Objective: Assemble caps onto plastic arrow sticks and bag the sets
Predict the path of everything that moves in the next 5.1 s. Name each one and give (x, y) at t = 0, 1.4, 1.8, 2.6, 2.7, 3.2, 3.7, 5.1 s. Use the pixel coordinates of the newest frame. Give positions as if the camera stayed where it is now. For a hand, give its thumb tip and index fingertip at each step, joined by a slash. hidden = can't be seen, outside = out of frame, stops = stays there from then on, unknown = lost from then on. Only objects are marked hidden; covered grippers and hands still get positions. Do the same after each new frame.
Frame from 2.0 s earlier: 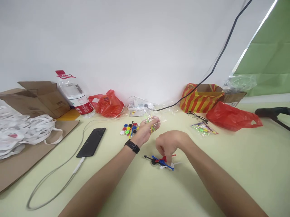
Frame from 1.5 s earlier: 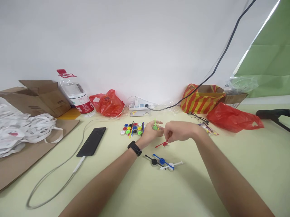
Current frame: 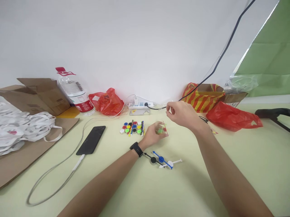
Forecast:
blue arrow spinner with cap: (161, 159) (158, 126) (159, 117) (155, 127) stops
black arrow spinner with cap: (153, 160) (153, 160) (153, 160) (151, 159) (152, 160) (165, 111) (165, 111) (162, 123)
left hand: (169, 136)/(166, 125) (166, 133)/(163, 131) (168, 133)/(164, 130) (168, 134)/(163, 130) (168, 134)/(164, 130) (168, 133)/(164, 130) (167, 132)/(164, 129) (164, 131)/(162, 126)
right hand: (170, 112)/(170, 113) (160, 125)/(157, 125) (161, 113)/(160, 113) (157, 161)/(157, 161) (156, 161)/(155, 162) (166, 108)/(166, 110) (166, 110)/(165, 110) (173, 169)/(169, 162)

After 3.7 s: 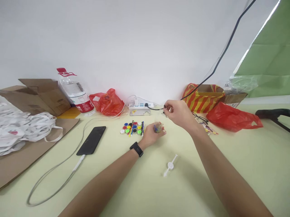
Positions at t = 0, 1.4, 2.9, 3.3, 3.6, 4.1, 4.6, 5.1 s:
clear plastic bag for spinner set: (158, 128) (158, 126) (159, 128) (159, 127) (158, 125) (160, 137) (153, 157) (155, 157)
blue arrow spinner with cap: (155, 128) (154, 127) (155, 128) (155, 128) (153, 125) (149, 140) (144, 156) (148, 159)
black arrow spinner with cap: (165, 112) (163, 124) (165, 126) (166, 126) (165, 123) (166, 136) (160, 163) (164, 161)
white arrow spinner with cap: (170, 165) (170, 166) (162, 116) (164, 122) (161, 123) (161, 134) (154, 155) (157, 155)
left hand: (167, 133)/(164, 130) (164, 131)/(162, 127) (168, 132)/(164, 131) (168, 132)/(163, 132) (167, 127)/(165, 125) (166, 128)/(166, 132) (154, 141)/(156, 146) (152, 141)/(151, 136)
right hand: (166, 110)/(165, 111) (173, 170)/(169, 163) (162, 112)/(161, 114) (163, 117)/(164, 121) (165, 108)/(169, 114) (164, 118)/(164, 110) (163, 140)/(162, 140) (160, 142)/(160, 144)

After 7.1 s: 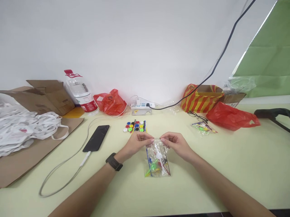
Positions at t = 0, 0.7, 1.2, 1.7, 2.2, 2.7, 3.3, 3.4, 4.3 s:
clear plastic bag for spinner set: (157, 159) (157, 158) (158, 151) (158, 158) (157, 152) (174, 124) (199, 126) (204, 126) (204, 126)
blue arrow spinner with cap: (150, 160) (150, 158) (150, 152) (151, 157) (150, 152) hidden hidden hidden hidden
black arrow spinner with cap: (166, 161) (166, 159) (166, 151) (167, 158) (166, 152) (179, 129) hidden hidden hidden
white arrow spinner with cap: (159, 156) (159, 154) (159, 147) (160, 153) (158, 149) (175, 123) hidden hidden hidden
left hand: (155, 141)/(155, 141) (156, 141)/(155, 136) (152, 138)/(152, 137) (157, 143)/(157, 138) (153, 139)/(152, 143) (148, 133)/(150, 143) (136, 126)/(136, 124) (133, 126)/(133, 123) (133, 128)/(132, 122)
right hand: (162, 140)/(160, 141) (160, 141)/(159, 142) (164, 139)/(161, 138) (158, 143)/(158, 145) (163, 140)/(162, 142) (183, 123)/(181, 121) (186, 125)/(188, 126) (180, 129)/(179, 127) (136, 135)/(137, 121)

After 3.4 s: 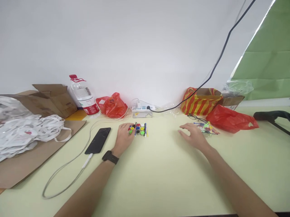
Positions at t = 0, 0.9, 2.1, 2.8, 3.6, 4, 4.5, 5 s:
red round cap: hidden (137, 126) (140, 127) hidden hidden (156, 133) stops
bunch of colored arrow sticks: (145, 129) (143, 131) (142, 133) (155, 135) (168, 144) (171, 139) (174, 135) (172, 134)
green round cap: (142, 133) (141, 133) (143, 134) (156, 135) (165, 142) (167, 139) (169, 135) (169, 135)
blue round cap: hidden (137, 129) hidden hidden (158, 137) (154, 136) (150, 135) (151, 136)
black round cap: hidden (137, 132) (138, 132) (152, 134) (152, 139) (151, 142) hidden hidden
yellow round cap: (142, 128) (141, 129) hidden hidden (162, 140) (156, 140) stops
left hand: (134, 129)/(135, 125) (135, 131)/(133, 125) (134, 131)/(133, 125) (135, 132)/(133, 125) (160, 153)/(164, 139) (153, 145)/(157, 142) (153, 146)/(160, 139) (155, 149)/(161, 144)
right hand: (180, 131)/(180, 129) (137, 137)/(138, 124) (138, 135)/(136, 131) (154, 137)/(151, 135) (162, 150)/(158, 134) (167, 143)/(165, 132) (176, 138)/(171, 134) (177, 136)/(174, 137)

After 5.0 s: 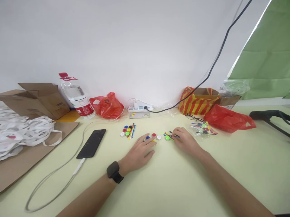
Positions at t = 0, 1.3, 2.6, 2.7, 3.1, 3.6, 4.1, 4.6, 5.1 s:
red round cap: (154, 135) (154, 135) (155, 142) (154, 145) (152, 146) (151, 145) (154, 145) (155, 147) (155, 148)
red arrow stick: hidden (170, 131) (164, 135) (164, 136) (161, 134) (154, 148) stops
blue round cap: (148, 138) (142, 133) stops
yellow round cap: (155, 142) (145, 139) (143, 137) stops
left hand: (152, 151)/(158, 146) (160, 161)/(162, 146) (156, 152)/(160, 142) (155, 151)/(159, 146) stops
right hand: (175, 137)/(173, 139) (175, 135)/(170, 133) (168, 136)/(164, 136) (168, 136)/(164, 136) (165, 139)/(164, 136) (160, 147)/(158, 149) (161, 147)/(159, 149) stops

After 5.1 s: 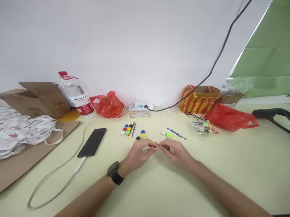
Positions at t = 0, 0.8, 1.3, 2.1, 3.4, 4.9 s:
red arrow stick: (154, 148) (158, 146) (157, 143) (157, 143) (157, 143) (155, 153)
left hand: (157, 149)/(159, 147) (156, 145)/(157, 142) (156, 143)/(156, 141) (157, 146)/(155, 143) (157, 144)/(156, 141) (157, 147)/(159, 144)
right hand: (162, 148)/(159, 150) (167, 142)/(170, 125) (171, 138)/(180, 150) (163, 144)/(160, 145) (167, 141)/(175, 154) (159, 152)/(159, 151)

